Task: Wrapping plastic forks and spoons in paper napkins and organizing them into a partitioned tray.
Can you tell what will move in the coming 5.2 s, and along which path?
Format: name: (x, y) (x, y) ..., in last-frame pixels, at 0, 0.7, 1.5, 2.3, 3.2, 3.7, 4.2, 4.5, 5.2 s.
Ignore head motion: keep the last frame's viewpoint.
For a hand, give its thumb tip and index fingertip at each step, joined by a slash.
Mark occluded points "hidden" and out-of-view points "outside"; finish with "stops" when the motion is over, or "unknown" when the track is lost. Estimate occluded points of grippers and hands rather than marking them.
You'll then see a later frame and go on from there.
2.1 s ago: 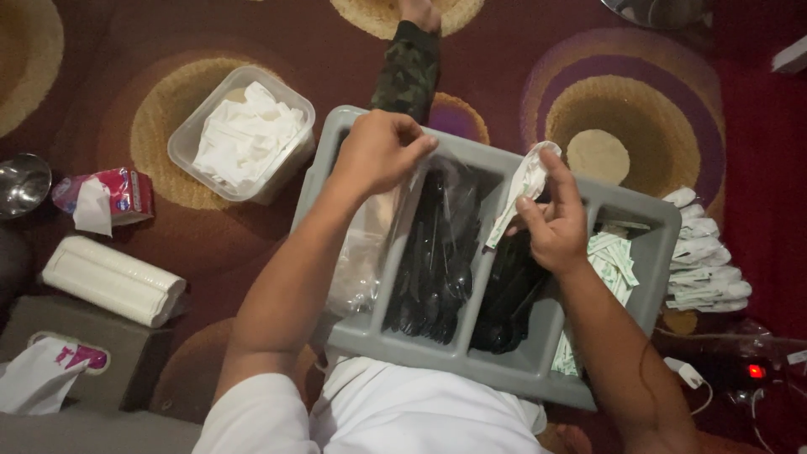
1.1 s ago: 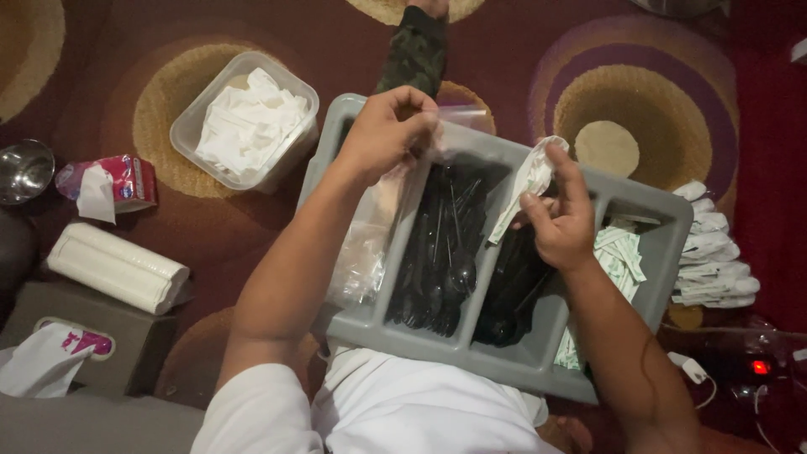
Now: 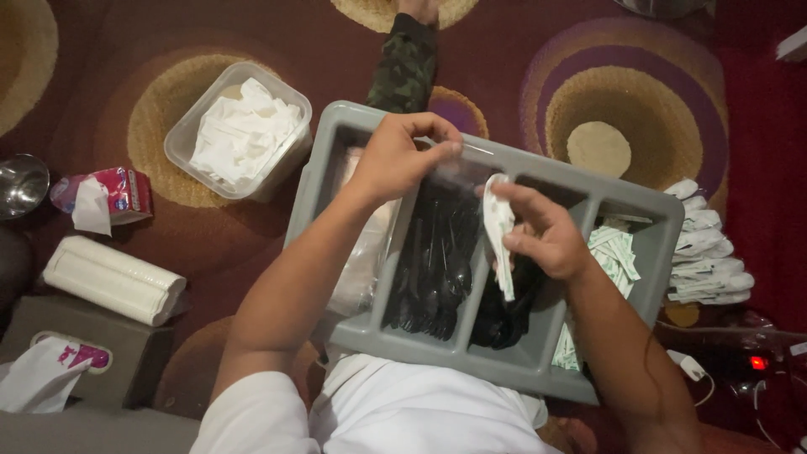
napkin-wrapped cutlery bundle: (499, 230) (540, 188) (495, 234) (488, 226) (487, 223) (490, 216) (495, 206) (498, 196) (477, 149)
small clear plastic sleeve: (462, 170) (470, 199) (456, 95) (464, 111) (462, 134) (473, 142) (479, 145) (486, 144) (467, 115)
left hand: (458, 147)/(462, 138) (474, 190)/(474, 184) (462, 157)/(452, 128) (490, 167)/(474, 139) (490, 162)/(480, 131) (494, 170)/(486, 140) (497, 177)/(490, 149) (509, 187)/(499, 149) (474, 143)/(450, 104)
right hand: (504, 239)/(498, 184) (547, 191)/(557, 142) (502, 246)/(489, 192) (495, 238)/(504, 173) (495, 237)/(508, 164) (496, 229)/(514, 159) (500, 219)/(526, 154) (504, 210)/(536, 148) (495, 219)/(497, 194)

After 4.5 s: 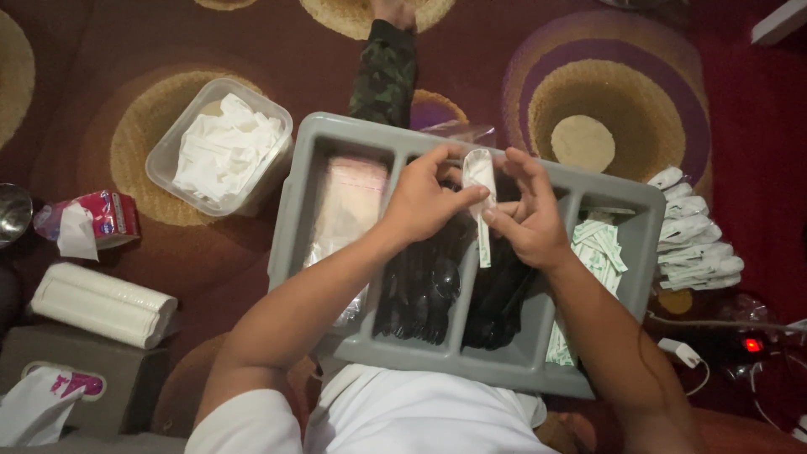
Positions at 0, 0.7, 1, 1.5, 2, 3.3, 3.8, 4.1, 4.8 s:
napkin-wrapped cutlery bundle: (480, 199) (456, 153) (457, 151) (465, 143) (462, 144) (448, 127) (455, 123) (445, 118) (458, 130)
small clear plastic sleeve: (464, 149) (443, 121) (439, 119) (450, 114) (451, 125) (445, 127) (454, 130) (446, 126) (459, 139)
left hand: (489, 190)/(476, 153) (451, 149)/(425, 111) (455, 154)/(428, 114) (486, 187)/(469, 161) (482, 172)/(468, 166) (475, 173)/(461, 169) (482, 186)/(466, 185) (481, 175)/(462, 177) (476, 190)/(467, 182)
right hand: (487, 212)/(514, 149) (479, 222)/(480, 197) (483, 212)/(477, 215) (492, 205)/(482, 207) (488, 205)/(480, 207) (491, 199)/(491, 196) (488, 202)/(491, 201) (498, 204)/(519, 186) (498, 203)/(510, 177)

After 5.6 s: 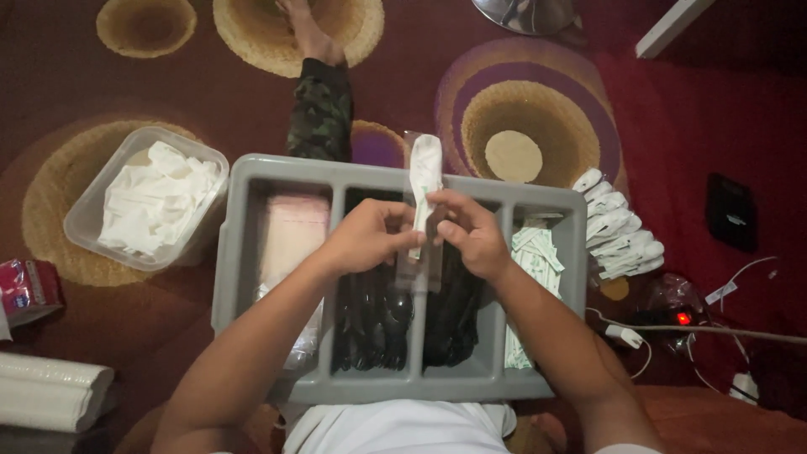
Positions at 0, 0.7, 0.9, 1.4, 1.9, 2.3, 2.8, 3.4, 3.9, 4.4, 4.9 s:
napkin-wrapped cutlery bundle: (424, 187) (466, 160) (453, 161) (469, 157) (619, 110) (671, 214) (628, 247) (635, 257) stops
small clear plastic sleeve: (421, 208) (456, 175) (447, 177) (456, 175) (618, 120) (666, 220) (624, 250) (630, 260) stops
left hand: (430, 241)/(426, 232) (416, 222)/(411, 221) (417, 207)/(412, 194) (391, 193)/(389, 181) (374, 179)/(350, 166) (365, 175)/(340, 173) (364, 173)/(337, 174) (371, 175)/(348, 164) stops
right hand: (439, 222)/(433, 194) (468, 193)/(475, 158) (457, 205)/(461, 171) (468, 195)/(477, 158) (617, 142)/(626, 112) (676, 211)/(674, 207) (643, 235)/(651, 233) outside/(559, 437) (529, 196)/(555, 105) (451, 164)/(472, 113) (463, 167)/(498, 107)

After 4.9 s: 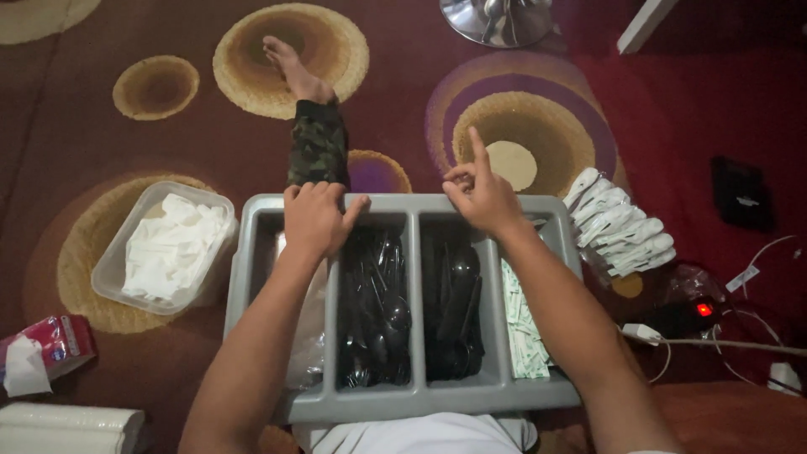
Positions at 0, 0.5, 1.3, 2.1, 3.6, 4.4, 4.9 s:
left hand: (364, 200)/(343, 196) (363, 202)/(340, 199) (205, 144)/(210, 139) (167, 201)/(171, 205) (405, 236)/(401, 209) (399, 224)/(403, 216) (373, 228)/(379, 209)
right hand: (448, 187)/(473, 127) (445, 192)/(455, 137) (436, 193)/(439, 158) (437, 188)/(435, 180) (422, 243)/(417, 226) (415, 254)/(416, 226) (422, 238)/(422, 234)

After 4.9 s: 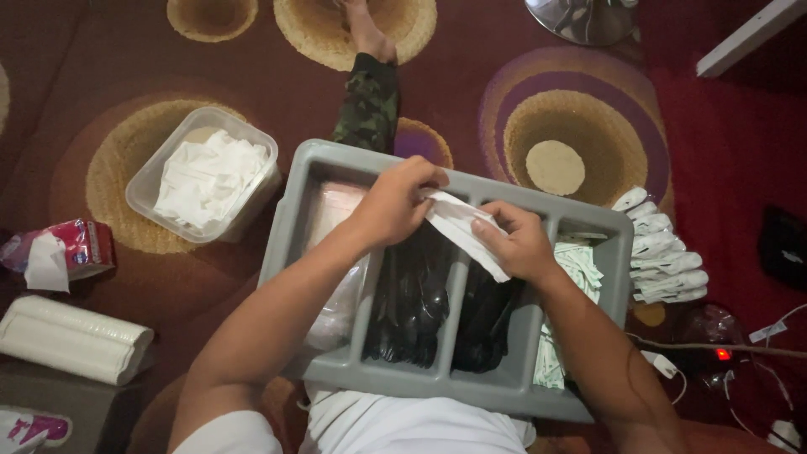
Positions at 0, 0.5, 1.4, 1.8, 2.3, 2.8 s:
white paper napkin: (464, 231) (461, 221) (456, 209) (450, 213) (443, 191) (470, 262)
left hand: (430, 201)/(443, 183) (428, 205)/(433, 197) (415, 171)/(426, 165) (416, 165)/(426, 163) (405, 149)/(412, 149) (477, 273)/(484, 264)
right hand: (476, 223)/(476, 219) (492, 210)/(490, 207) (498, 206)/(496, 204) (492, 208)/(490, 204) (517, 197)/(516, 191) (469, 356)/(455, 311)

